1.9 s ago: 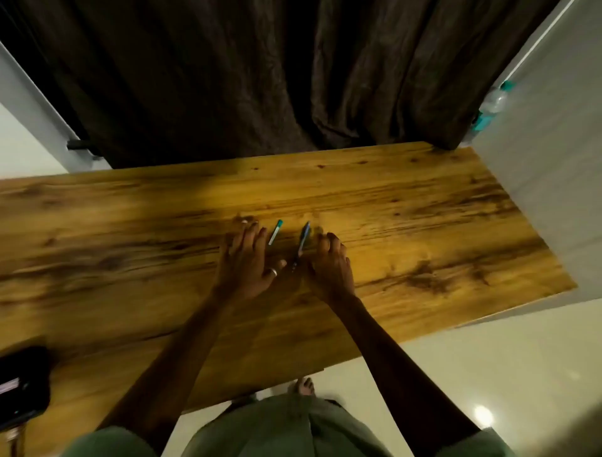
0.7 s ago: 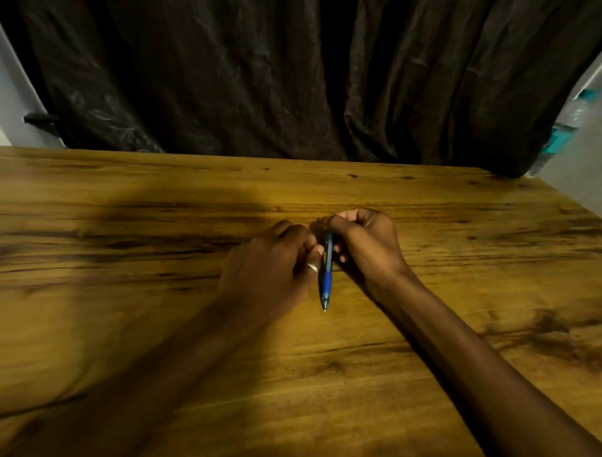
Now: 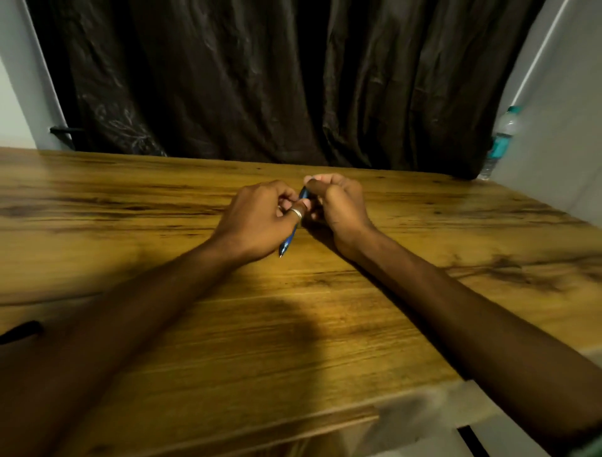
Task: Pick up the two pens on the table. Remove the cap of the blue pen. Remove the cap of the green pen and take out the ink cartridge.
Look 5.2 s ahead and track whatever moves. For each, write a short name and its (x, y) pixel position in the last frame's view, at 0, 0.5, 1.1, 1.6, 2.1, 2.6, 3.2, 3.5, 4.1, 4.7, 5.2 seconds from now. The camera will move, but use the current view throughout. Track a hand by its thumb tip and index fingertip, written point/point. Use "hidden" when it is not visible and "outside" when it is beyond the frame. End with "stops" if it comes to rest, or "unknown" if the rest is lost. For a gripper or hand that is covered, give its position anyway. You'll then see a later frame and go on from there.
blue mechanical pencil: (294, 221) (292, 210) (288, 206) (289, 208) (288, 209) (290, 204) (291, 178) (288, 176) (290, 173) (268, 188) (268, 190)
translucent pencil cap: (306, 187) (319, 174) (320, 197) (320, 215) stops
small white eraser plug: hidden hidden (311, 168) (313, 170) (316, 171) (318, 170) (327, 199) (328, 228) stops
left hand: (308, 202)/(302, 200) (308, 195)/(310, 195) (301, 189)/(305, 192) (304, 192)/(306, 193) (304, 193)/(308, 196) (302, 188)/(307, 194) (292, 179)/(297, 187) (290, 176)/(295, 183) (294, 173)/(295, 179) (290, 198)/(271, 204) (281, 205)/(271, 205)
right hand: (310, 183)/(309, 186) (317, 172)/(315, 175) (330, 202)/(322, 203) (323, 215)/(321, 213) (322, 172)/(315, 172) (322, 174)/(315, 173) (334, 199)/(328, 201) (329, 223)/(326, 226) (329, 197)/(326, 197) (311, 168)/(307, 171) (306, 175)/(305, 178)

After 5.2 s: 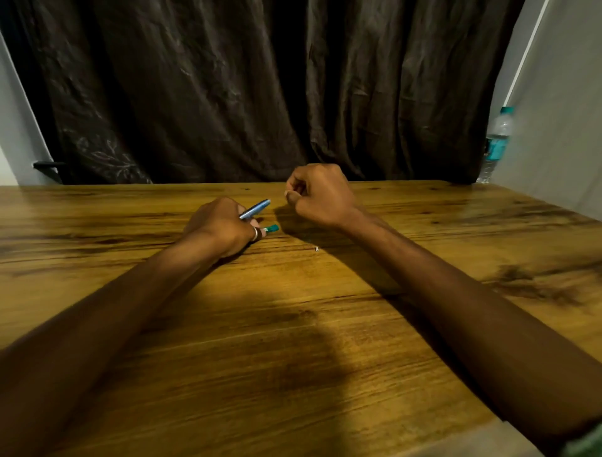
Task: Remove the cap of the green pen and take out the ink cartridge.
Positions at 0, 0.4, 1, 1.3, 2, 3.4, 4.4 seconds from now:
blue mechanical pencil: (251, 212) (240, 191) (230, 180) (232, 183) (234, 181) (231, 185) (204, 170)
green lead refill tube: (262, 233) (263, 210) (260, 192) (260, 194) (263, 193) (259, 198) (237, 181)
small green tube cap: (273, 228) (274, 204) (269, 186) (269, 190) (278, 184) (266, 237) (266, 237)
left hand: (266, 227)/(255, 228) (262, 209)/(261, 204) (257, 194)/(257, 190) (256, 196)/(258, 193) (256, 195)/(257, 195) (254, 201)/(257, 199) (249, 179)/(242, 181)
right hand: (290, 194)/(289, 197) (288, 188)/(284, 188) (276, 191)/(271, 180) (277, 192)/(271, 186) (290, 183)/(282, 175) (274, 195)/(269, 187) (263, 207)/(257, 197)

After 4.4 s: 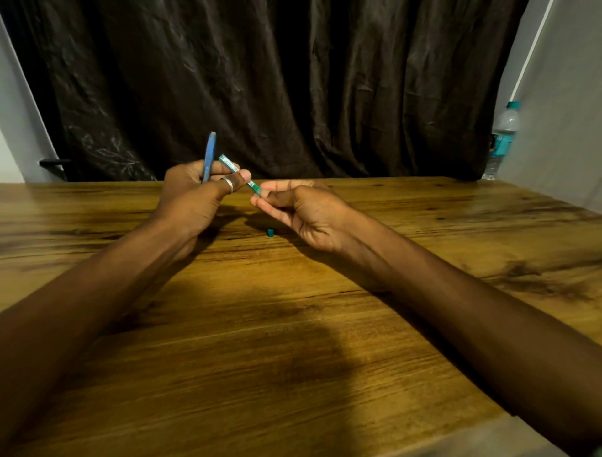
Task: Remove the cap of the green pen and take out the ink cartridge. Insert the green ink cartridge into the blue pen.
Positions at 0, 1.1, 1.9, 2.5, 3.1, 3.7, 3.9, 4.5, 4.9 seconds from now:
blue mechanical pencil: (208, 165) (215, 165) (213, 166) (216, 171) (227, 184) (236, 204) (240, 213) (239, 215) (244, 200)
green lead refill tube: (241, 175) (238, 179) (242, 185) (256, 198) (254, 201) (257, 226) (259, 236) (248, 242) (245, 242)
thin pencil lead: hidden hidden hidden hidden (270, 199) (283, 188) (282, 189) (279, 189) (283, 184)
left hand: (252, 174)/(246, 176) (247, 174)/(245, 192) (247, 179)/(247, 188) (256, 193)/(251, 191) (253, 205)/(254, 204) (254, 223)/(251, 227) (259, 233)/(254, 235) (260, 240)/(258, 236) (255, 192)/(267, 207)
right hand: (267, 203)/(261, 192) (262, 204)/(252, 199) (270, 201)/(265, 189) (270, 201)/(269, 193) (280, 199)/(279, 190) (306, 182)/(304, 170) (302, 183)/(302, 170) (296, 185)/(297, 171) (303, 179)/(304, 165)

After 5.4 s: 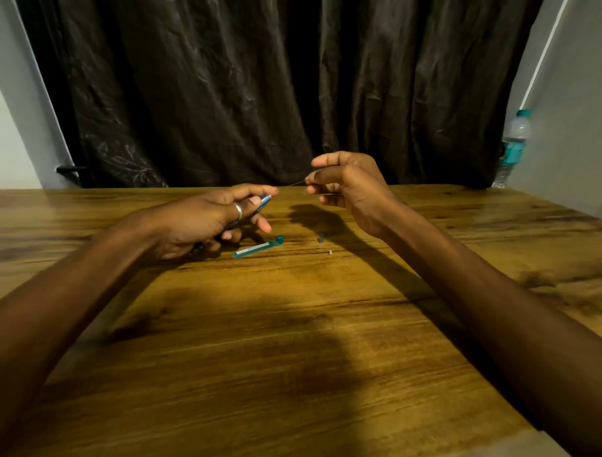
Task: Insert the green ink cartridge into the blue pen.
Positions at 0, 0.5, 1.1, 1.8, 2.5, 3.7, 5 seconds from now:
blue mechanical pencil: (240, 220) (230, 231) (230, 231) (228, 231) (229, 232) (232, 231) (247, 226)
thin pencil lead: (293, 185) (287, 187) (286, 190) (286, 190) (283, 192) (274, 197) hidden
left hand: (257, 200)/(278, 190) (257, 208)/(274, 202) (257, 209)/(275, 203) (256, 208)/(275, 202) (256, 209)/(275, 203) (261, 207)/(274, 203) (264, 248)/(263, 242)
right hand: (315, 179)/(313, 164) (305, 179)/(308, 164) (304, 178)/(308, 166) (303, 176)/(307, 165) (297, 181)/(301, 167) (285, 195)/(285, 184) (290, 217)/(282, 214)

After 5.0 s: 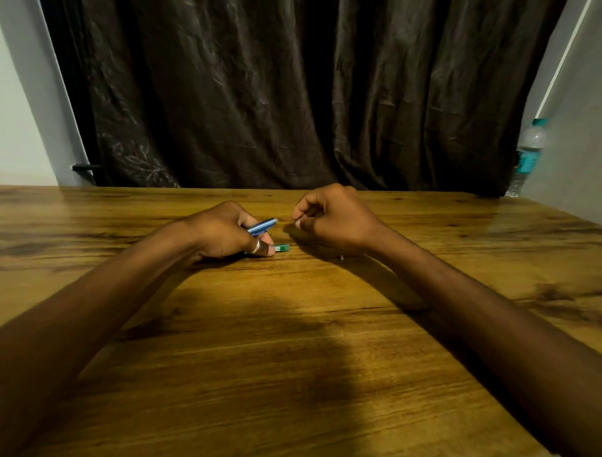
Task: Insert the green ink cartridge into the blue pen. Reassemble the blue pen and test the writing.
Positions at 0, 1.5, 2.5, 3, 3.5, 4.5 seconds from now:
blue mechanical pencil: (260, 228) (255, 201) (268, 228) (273, 215) (279, 208) (267, 226)
green lead refill tube: (275, 250) (277, 218) (285, 247) (277, 250) stops
small green tube cap: hidden (289, 212) (298, 245) stops
small white eraser plug: (341, 257) (341, 257) (341, 257) (342, 258) (306, 192) (302, 192)
left hand: (276, 251)/(274, 245) (279, 223)/(277, 218) (290, 252)/(281, 245) (295, 220)/(285, 234) (294, 208)/(298, 223) (296, 209)/(308, 219)
right hand: (302, 221)/(295, 217) (297, 215)/(293, 203) (334, 241)/(337, 236) (343, 258)/(337, 253) (315, 194)/(318, 176) (306, 191)/(313, 174)

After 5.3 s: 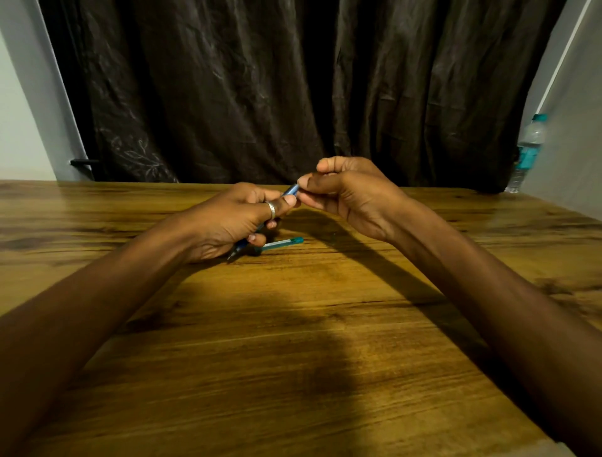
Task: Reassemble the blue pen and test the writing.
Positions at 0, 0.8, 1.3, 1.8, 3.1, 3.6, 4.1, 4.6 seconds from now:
blue mechanical pencil: (264, 223) (266, 229) (273, 221) (274, 223) (302, 198) (327, 205) (330, 207) (330, 211)
translucent pencil cap: (332, 238) (325, 221) (313, 198) (308, 199) hidden hidden hidden hidden
small white eraser plug: (300, 185) (302, 198) (304, 199) (306, 201) hidden hidden hidden hidden
left hand: (295, 201)/(309, 209) (295, 213)/(301, 225) (295, 213)/(300, 207) (294, 215)/(302, 210) (305, 199)/(316, 216) (298, 188)/(330, 238) (294, 188)/(333, 249) (298, 189)/(334, 249)
right hand: (303, 186)/(315, 169) (323, 216)/(326, 214) (321, 200)/(315, 188) (317, 200)/(310, 186) (319, 157)/(307, 165) (339, 147)/(328, 167) (338, 151)/(331, 172) (337, 156)/(331, 173)

